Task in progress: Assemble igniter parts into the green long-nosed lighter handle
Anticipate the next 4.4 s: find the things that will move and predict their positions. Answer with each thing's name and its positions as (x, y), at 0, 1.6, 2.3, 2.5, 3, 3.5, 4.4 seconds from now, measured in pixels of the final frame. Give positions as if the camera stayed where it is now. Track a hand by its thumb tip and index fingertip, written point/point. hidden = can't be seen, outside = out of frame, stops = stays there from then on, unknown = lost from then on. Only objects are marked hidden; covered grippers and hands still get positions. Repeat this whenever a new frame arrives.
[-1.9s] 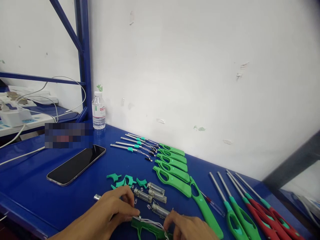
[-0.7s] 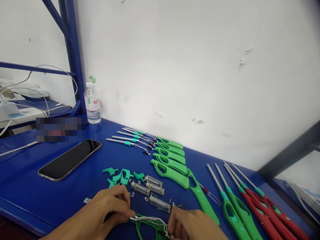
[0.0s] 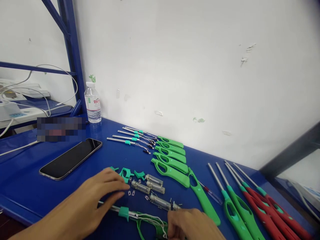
open green lighter handle with metal nozzle: (149, 223) (153, 230) (154, 232) stops
teal plastic trigger: (125, 175) hidden (160, 233) (160, 234) (159, 235) (160, 232) (157, 233)
right hand: outside (182, 236)/outside outside outside outside outside outside

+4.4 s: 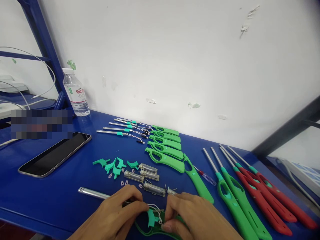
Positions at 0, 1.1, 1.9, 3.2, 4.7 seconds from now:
open green lighter handle with metal nozzle: (149, 217) (149, 219) (145, 212) stops
clear lighter fuel tank: (154, 189) (154, 189) (154, 188) (159, 177) (157, 174)
left hand: (137, 207)/(150, 209) (134, 212)/(152, 207) (126, 173)/(129, 179) unknown
right hand: (173, 230)/(166, 228) (171, 228)/(165, 234) (155, 189)/(152, 186) (166, 180)/(160, 175) (161, 175)/(156, 174)

